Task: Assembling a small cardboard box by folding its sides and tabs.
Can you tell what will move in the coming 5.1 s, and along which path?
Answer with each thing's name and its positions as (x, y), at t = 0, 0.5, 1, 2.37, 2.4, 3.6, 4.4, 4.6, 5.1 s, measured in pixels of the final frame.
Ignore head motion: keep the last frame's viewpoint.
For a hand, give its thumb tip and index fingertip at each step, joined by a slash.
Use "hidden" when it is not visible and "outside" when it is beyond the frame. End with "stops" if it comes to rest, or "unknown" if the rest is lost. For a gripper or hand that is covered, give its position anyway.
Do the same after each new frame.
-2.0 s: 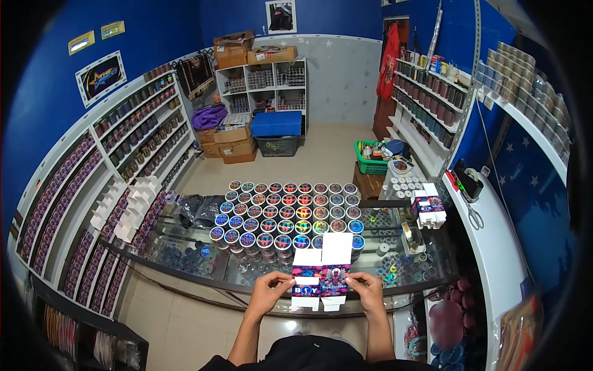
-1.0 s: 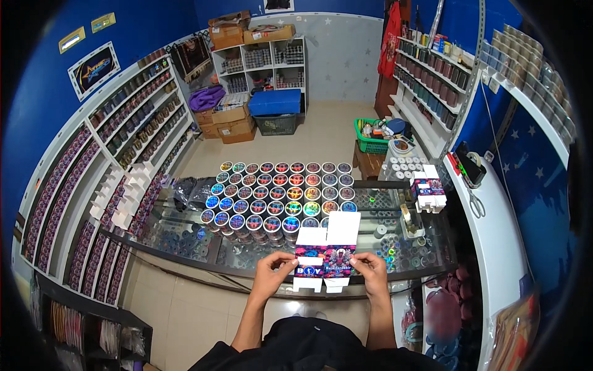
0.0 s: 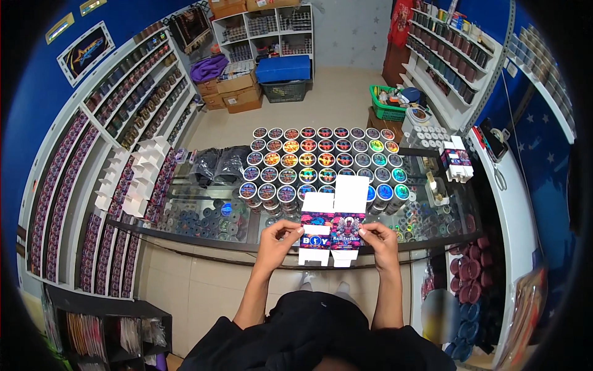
small purple printed cardboard box with white flaps: (333, 227) (331, 228) (338, 229) (279, 235) (278, 235) (281, 237) (228, 233) stops
left hand: (302, 230)/(302, 228) (301, 230)/(301, 228) (309, 232)/(308, 230) (250, 237)/(252, 235) (250, 237)/(252, 235) (250, 239)/(252, 238) (203, 232)/(206, 231) stops
right hand: (360, 232)/(360, 228) (360, 232)/(360, 228) (366, 231)/(366, 228) (308, 239)/(309, 235) (307, 239)/(309, 235) (311, 240)/(311, 236) (254, 238)/(256, 236) (251, 238)/(253, 235) (256, 235)/(257, 233)

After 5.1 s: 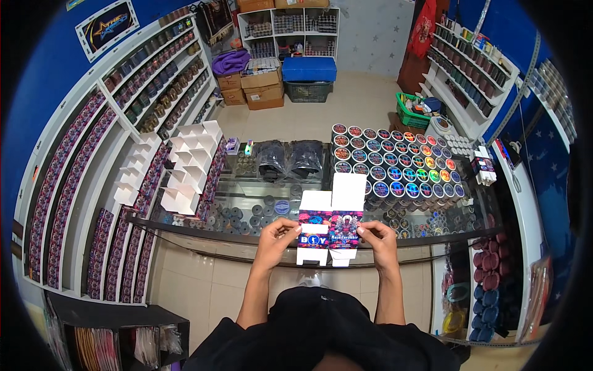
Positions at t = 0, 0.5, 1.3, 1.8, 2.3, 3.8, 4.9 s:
small purple printed cardboard box with white flaps: (330, 226) (334, 229) (293, 232) (279, 232) (284, 230) (235, 227) (244, 229)
left hand: (299, 228)/(299, 227) (304, 232)/(304, 230) (262, 233)/(263, 232) (250, 232)/(252, 231) (255, 232)/(256, 231) (209, 227)/(211, 225) (218, 228)/(220, 227)
right hand: (359, 230)/(358, 227) (363, 231)/(361, 228) (321, 234)/(321, 232) (307, 235)/(307, 234) (312, 232)/(313, 230) (259, 232)/(261, 230) (268, 234)/(269, 233)

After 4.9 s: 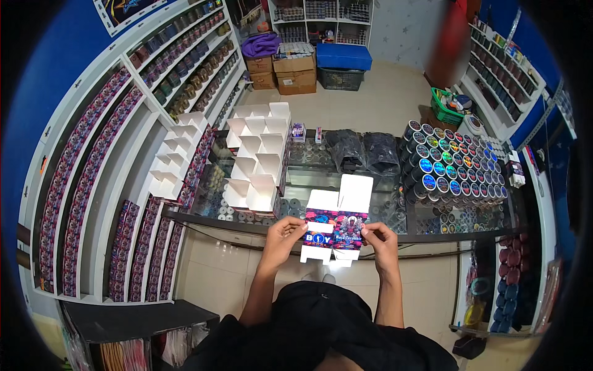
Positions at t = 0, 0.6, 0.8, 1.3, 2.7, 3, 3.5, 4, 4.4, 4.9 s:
small purple printed cardboard box with white flaps: (335, 226) (326, 232) (305, 231) (274, 233) (283, 235) (272, 233) (233, 229) stops
left hand: (305, 226)/(306, 225) (295, 233)/(296, 232) unknown
right hand: (362, 230)/(362, 229) (353, 235)/(354, 234) (333, 236)/(334, 235) (302, 239)/(303, 238) (310, 239)/(311, 238) (296, 237)/(297, 236) (256, 234)/(258, 233) (248, 239)/(250, 237) (248, 237)/(250, 236) (253, 234)/(255, 233)

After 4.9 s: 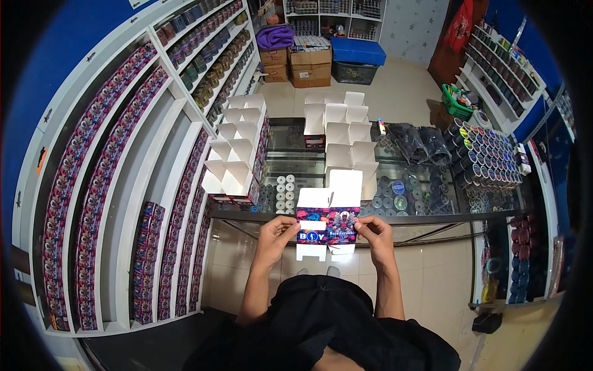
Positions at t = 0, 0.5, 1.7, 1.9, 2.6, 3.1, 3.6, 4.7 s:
small purple printed cardboard box with white flaps: (328, 223) (326, 219) (327, 211) (327, 209) (334, 225) (335, 220) stops
left hand: (298, 225)/(299, 223) (297, 225)/(296, 223) (303, 222)/(301, 215) (304, 222)/(302, 215) (320, 244)/(302, 199) (317, 242)/(309, 199) (318, 244)/(310, 204) (325, 239)/(321, 203)
right hand: (356, 225)/(356, 223) (354, 222)/(354, 220) (349, 217)/(347, 211) (344, 227)/(344, 208) (334, 251)/(345, 202) (335, 252)/(342, 205) (339, 246)/(346, 206) (344, 238)/(346, 204)

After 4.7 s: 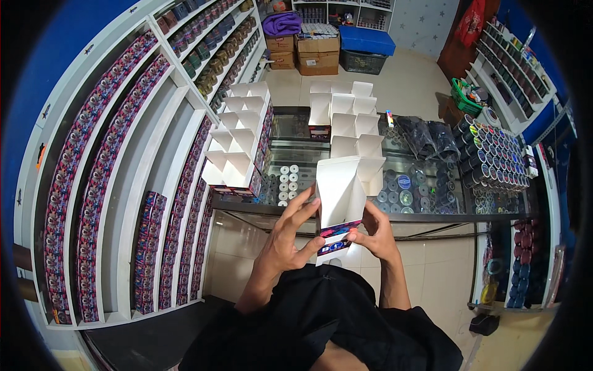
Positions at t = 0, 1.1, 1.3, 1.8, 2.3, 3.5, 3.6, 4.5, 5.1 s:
small purple printed cardboard box with white flaps: (339, 215) (336, 216) (335, 218) (336, 216) (335, 217) (329, 205) (327, 205) (317, 215) (323, 217)
left hand: (326, 238)/(322, 201) (323, 235)/(324, 210) (322, 237)/(323, 214) (326, 246)/(323, 209) (328, 246)/(324, 208) (323, 231)/(315, 199) (322, 231)/(314, 199) (310, 236)/(296, 182) (303, 223)/(292, 199)
right hand: (345, 237)/(349, 200) (349, 237)/(348, 201) (350, 236)/(348, 200) (349, 234)/(346, 200) (350, 234)/(347, 200) (329, 230)/(369, 189) (329, 232)/(365, 188) (336, 240)/(341, 195) (347, 242)/(349, 196)

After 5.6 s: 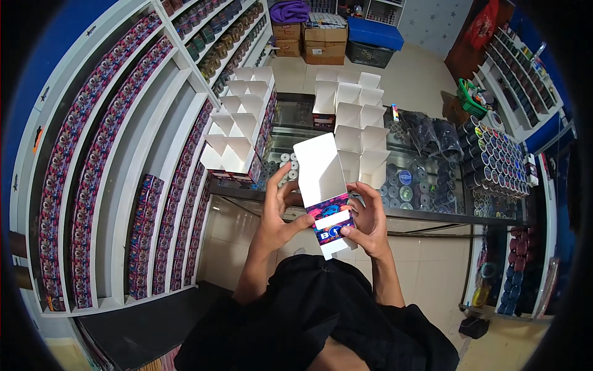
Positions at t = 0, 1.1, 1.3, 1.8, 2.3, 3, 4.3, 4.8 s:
small purple printed cardboard box with white flaps: (326, 202) (326, 203) (327, 203) (317, 195) (315, 199) (319, 200) (338, 194) (335, 202)
left hand: (318, 219)/(286, 163) (316, 226)/(297, 176) (317, 227)/(295, 173) (313, 217)/(298, 176) (287, 198)/(280, 159) (291, 202)/(284, 177) (303, 220)/(272, 182) (329, 232)/(310, 176)
right hand: (342, 231)/(358, 182) (339, 229)/(347, 186) (339, 228)/(348, 186) (336, 230)/(344, 186) (339, 231)/(343, 191) (340, 231)/(344, 191) (358, 224)/(375, 173) (347, 234)/(363, 185)

